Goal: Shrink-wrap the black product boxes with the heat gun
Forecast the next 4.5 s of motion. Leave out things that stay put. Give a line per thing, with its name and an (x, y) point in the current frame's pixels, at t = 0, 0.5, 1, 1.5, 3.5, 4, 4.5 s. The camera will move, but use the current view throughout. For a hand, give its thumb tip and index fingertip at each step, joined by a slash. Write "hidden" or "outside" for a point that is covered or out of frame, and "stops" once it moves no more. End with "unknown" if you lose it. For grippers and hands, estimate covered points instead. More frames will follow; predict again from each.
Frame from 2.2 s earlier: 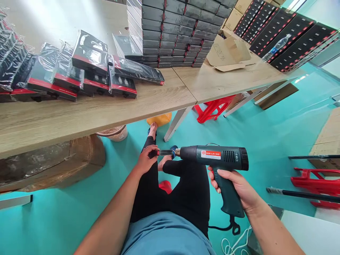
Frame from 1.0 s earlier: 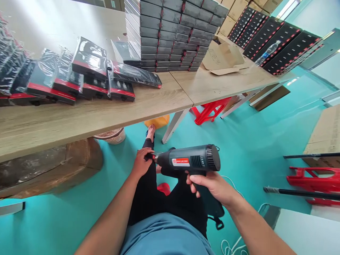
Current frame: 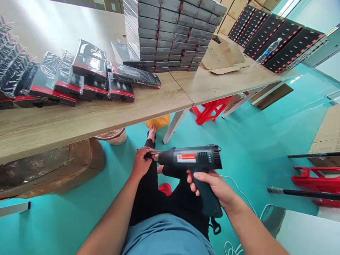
dark heat gun: (192, 159) (196, 155) (188, 160) (194, 151) (190, 148) (181, 146) (188, 141)
black product box with red stripe: (151, 155) (155, 154) (149, 153) (150, 160) hidden (151, 166) (151, 167)
left hand: (149, 157)/(154, 151) (147, 156)/(151, 150) (147, 156)/(149, 150) (144, 154)/(146, 151) unknown
right hand: (195, 172)/(189, 172) (187, 170)/(185, 172) (188, 173)/(184, 173) (189, 166)/(184, 166) (181, 162)/(180, 168) (180, 165)/(179, 168) (184, 157)/(185, 162)

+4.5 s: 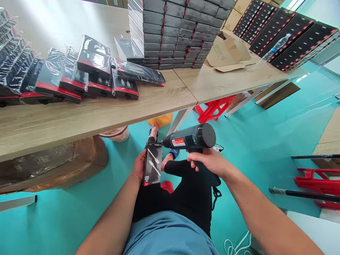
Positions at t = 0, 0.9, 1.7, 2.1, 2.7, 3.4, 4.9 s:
dark heat gun: (191, 140) (188, 167) (185, 163) (199, 164) (201, 163) (196, 150) (183, 146)
black product box with red stripe: (153, 164) (144, 158) (143, 156) (145, 155) (148, 153) (158, 152) (147, 170)
left hand: (148, 149)/(156, 147) (135, 151)/(143, 149) (139, 152)/(144, 149) unknown
right hand: (187, 155)/(188, 160) (185, 183)/(182, 185) (187, 180)/(183, 181) (201, 177)/(195, 176) (199, 174)/(195, 174) (188, 166)/(185, 168) (183, 162)/(183, 167)

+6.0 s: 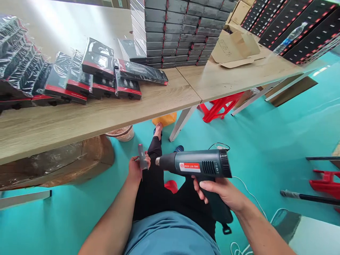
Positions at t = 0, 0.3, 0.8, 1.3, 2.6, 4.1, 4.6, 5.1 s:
dark heat gun: (198, 165) (192, 156) (187, 153) (180, 145) (189, 146) (199, 160) (186, 153) hidden
black product box with red stripe: (146, 165) (144, 164) (148, 162) (149, 169) (142, 154) (77, 140) (96, 110) (105, 103)
right hand: (196, 184)/(190, 185) (188, 171)/(185, 171) (184, 174)/(185, 177) (180, 159)/(179, 162) (189, 162)/(185, 163) (196, 172)/(191, 171) (182, 164)/(181, 166) unknown

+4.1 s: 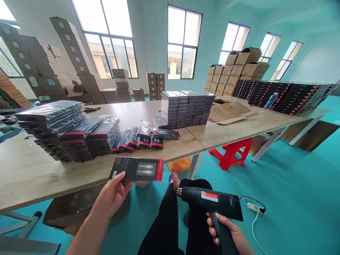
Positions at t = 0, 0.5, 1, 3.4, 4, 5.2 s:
dark heat gun: (214, 201) (202, 196) hidden (219, 192) (222, 182) (213, 181)
black product box with red stripe: (137, 170) (145, 155) (149, 152) (161, 120) stops
black product box with red stripe: (167, 133) (167, 133) (167, 133) (164, 189) (185, 200) (183, 201)
left hand: (126, 173)/(128, 168) (137, 165)/(145, 172) (142, 164)/(138, 159) (170, 195)/(168, 188) (180, 205)/(183, 198) (180, 206)/(182, 200)
right hand: (211, 214)/(207, 214) (199, 207)/(198, 210) unknown

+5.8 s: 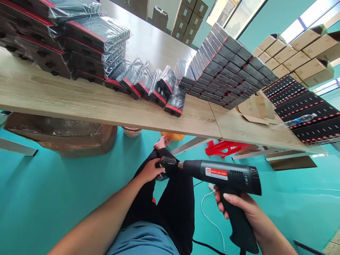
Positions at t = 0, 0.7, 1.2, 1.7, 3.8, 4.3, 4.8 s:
dark heat gun: (226, 175) (232, 195) (234, 196) (216, 197) (196, 181) (218, 202) (221, 197)
black product box with red stripe: (167, 164) (164, 159) (168, 163) hidden (157, 168) (160, 169) (172, 174)
left hand: (164, 169)/(165, 164) (164, 164)/(164, 157) (166, 164)/(168, 157) unknown
right hand: (222, 192)/(214, 189) (234, 212)/(225, 209) (234, 214)/(225, 210) (221, 218)/(210, 213) (193, 199)/(192, 202) (215, 220)/(207, 214) (220, 215)/(210, 208)

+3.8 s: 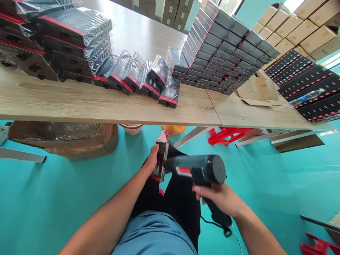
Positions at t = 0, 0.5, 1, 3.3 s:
dark heat gun: (198, 169) (220, 187) (223, 182) (215, 165)
black product box with red stripe: (160, 161) (162, 162) (175, 166) (169, 168)
left hand: (158, 144)/(163, 146) (160, 148)/(169, 151) (175, 152)/(181, 157) (166, 156)/(171, 161)
right hand: (195, 186)/(195, 190) (218, 204)/(210, 199) (223, 199)/(213, 194) (204, 181)/(201, 181)

